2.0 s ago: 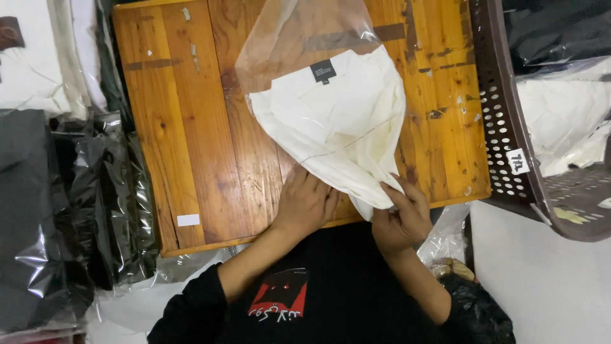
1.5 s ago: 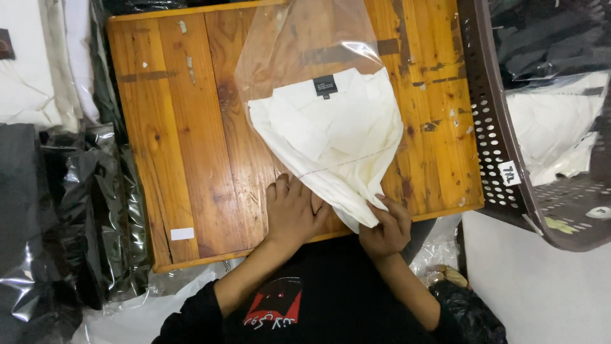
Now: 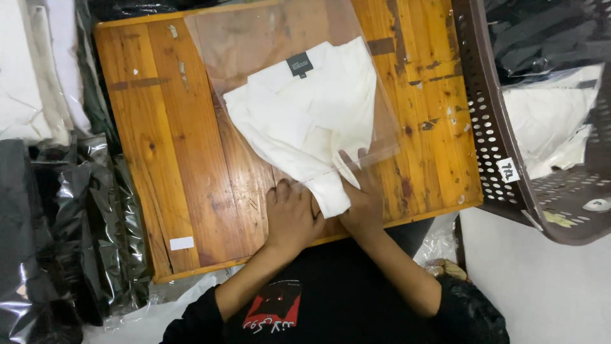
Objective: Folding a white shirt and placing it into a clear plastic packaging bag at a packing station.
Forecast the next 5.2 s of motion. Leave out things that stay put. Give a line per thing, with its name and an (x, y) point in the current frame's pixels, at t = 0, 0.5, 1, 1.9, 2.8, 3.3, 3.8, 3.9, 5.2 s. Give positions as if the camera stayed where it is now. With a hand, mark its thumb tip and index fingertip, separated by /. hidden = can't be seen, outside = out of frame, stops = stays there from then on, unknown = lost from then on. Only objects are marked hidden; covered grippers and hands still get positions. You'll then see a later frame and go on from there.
folded white shirt: (310, 115) (284, 68) (273, 48) (312, 100) (322, 95) (327, 95) (329, 101) (328, 104) (345, 106)
clear plastic packaging bag: (294, 91) (290, 86) (288, 77) (320, 109) (329, 105) (334, 104) (338, 108) (336, 110) (351, 117)
left hand: (323, 209)/(308, 195) (331, 203)/(311, 183) (330, 203)/(309, 181) (310, 214)/(306, 194) (316, 222)/(314, 217) (326, 220)/(321, 214) (358, 228)/(352, 224) (360, 229)/(353, 226) (296, 124)/(275, 85)
right hand: (327, 182)/(331, 161) (307, 138)/(317, 109) (279, 148)/(306, 92) (343, 190)/(366, 166) (348, 138)/(370, 104) (317, 122)/(350, 89) (341, 98)/(374, 70) (332, 102)/(359, 72) (361, 181)/(376, 139)

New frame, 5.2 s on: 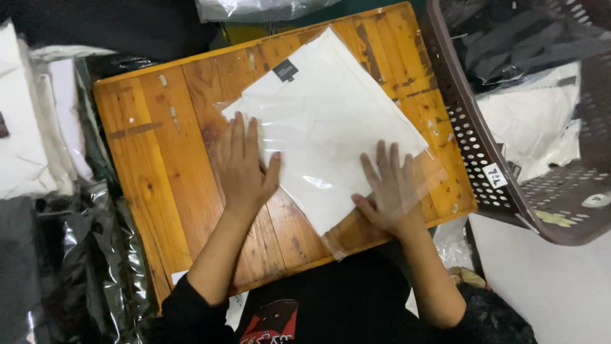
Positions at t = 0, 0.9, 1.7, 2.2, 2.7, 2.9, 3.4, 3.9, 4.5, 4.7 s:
left hand: (278, 154)/(255, 120) (258, 146)/(248, 116) (266, 143)/(251, 114) (283, 158)/(276, 120) (288, 157)/(275, 118) (284, 152)/(268, 110) (272, 136)/(236, 101) (270, 134)/(233, 98) (279, 141)/(246, 105) (278, 142)/(246, 106)
right hand: (350, 199)/(360, 158) (325, 263)/(305, 236) (327, 248)/(337, 194) (426, 255)/(403, 240) (380, 146)/(392, 115) (375, 131)/(390, 105) (311, 75)/(313, 42) (336, 72)/(334, 38) (377, 114)/(378, 84) (381, 115)/(379, 87)

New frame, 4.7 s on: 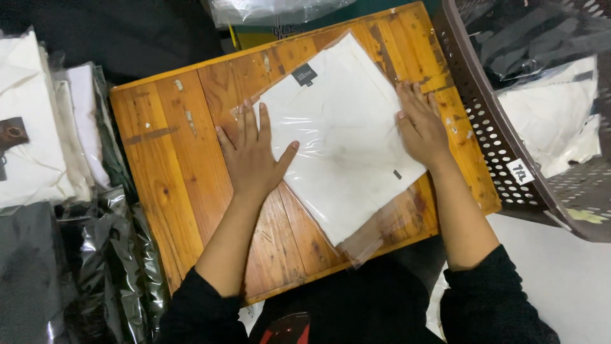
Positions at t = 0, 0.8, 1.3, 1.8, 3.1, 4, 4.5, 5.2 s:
folded white shirt: (341, 139) (341, 140) (351, 159) (343, 166) (307, 140) (308, 156) stops
clear plastic packaging bag: (347, 147) (345, 147) (352, 163) (345, 171) (311, 143) (319, 156) (321, 158) (324, 159)
left hand: (297, 143)/(263, 109) (295, 192)/(275, 167) (309, 181)/(272, 156) (294, 173)/(297, 153) (311, 278)/(312, 250) (296, 265)/(284, 252) (295, 262)/(286, 249) (295, 262)/(289, 250)
right hand: (400, 115)/(396, 86) (427, 149)/(432, 130) (426, 175)/(441, 149) (363, 236)/(356, 210) (388, 186)/(390, 165) (305, 254)/(297, 251) (309, 253)/(300, 246) (310, 246)/(303, 248)

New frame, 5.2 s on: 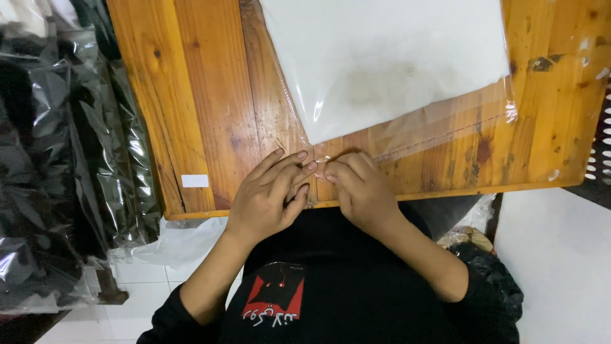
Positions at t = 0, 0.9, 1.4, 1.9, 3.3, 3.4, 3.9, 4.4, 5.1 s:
folded white shirt: (384, 41) (384, 41) (384, 41) (366, 27) (359, 30) (360, 31) (357, 30) (358, 22) (362, 23)
clear plastic packaging bag: (387, 55) (385, 54) (376, 48) (353, 45) (354, 39) (355, 40) (353, 39) (354, 28) (356, 27)
thin adhesive backing strip: (420, 144) (417, 144) (531, 171) hidden hidden hidden hidden hidden hidden
left hand: (310, 186)/(306, 170) (311, 183)/(307, 167) (315, 180)/(318, 176) (265, 183)/(264, 177) (255, 141)/(254, 144) (252, 145)/(253, 146) (272, 165)/(275, 141) (267, 144)/(266, 136) (274, 144)/(271, 128)
right hand: (333, 172)/(323, 172) (341, 178)/(320, 178) outside outside (457, 132)/(461, 123) (455, 132)/(458, 131) (462, 122)/(462, 119) (455, 135)/(459, 121) (463, 102)/(470, 96)

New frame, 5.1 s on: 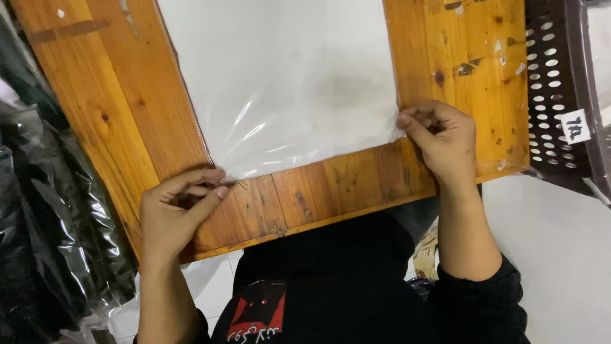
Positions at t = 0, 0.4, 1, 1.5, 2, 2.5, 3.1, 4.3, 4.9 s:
folded white shirt: (284, 67) (285, 68) (287, 66) (281, 62) (281, 61) (277, 52) (265, 66) (148, 9) (176, 27)
clear plastic packaging bag: (284, 67) (285, 68) (287, 66) (283, 62) (279, 60) (275, 51) (255, 70) (126, 10) (153, 30)
left hand: (227, 186)/(222, 171) (217, 168)/(217, 168) (221, 164)/(216, 167) (230, 155)/(192, 117) (247, 132)/(223, 92) (197, 136)/(145, 104) (190, 105)/(183, 87) (116, 55)/(48, 9) (51, 41)/outside
right hand: (400, 116)/(404, 110) (404, 107)/(404, 107) (402, 104)/(412, 93) (370, 117)/(385, 76) (336, 119)/(336, 74) (329, 152)/(340, 98) (261, 177)/(251, 131) (206, 70)/(191, 6) (260, 42)/outside

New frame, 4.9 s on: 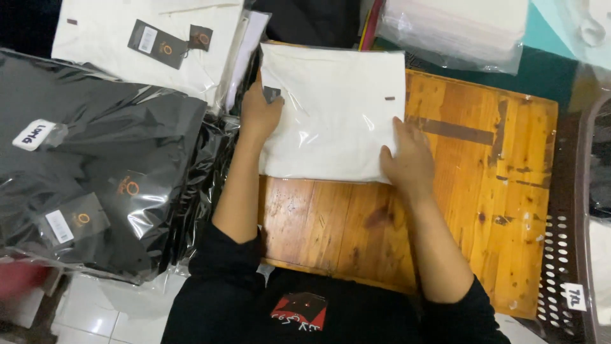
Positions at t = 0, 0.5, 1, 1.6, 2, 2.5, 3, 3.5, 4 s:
folded white shirt: (331, 115) (350, 104) (134, 24) (144, 38) (144, 40) (145, 37) (152, 37) (154, 40) (160, 27)
clear plastic packaging bag: (331, 115) (350, 104) (134, 24) (144, 38) (144, 40) (145, 37) (152, 37) (154, 40) (160, 27)
left hand: (276, 96)/(261, 71) (315, 33)/(317, 29) unknown
right hand: (386, 147)/(395, 119) (422, 123)/(420, 105) (241, 33)/(235, 9) (216, 114)/(198, 73) (216, 125)/(184, 89) (203, 124)/(211, 113) (223, 133)/(226, 131) (256, 160)/(245, 127) (427, 221)/(438, 192)

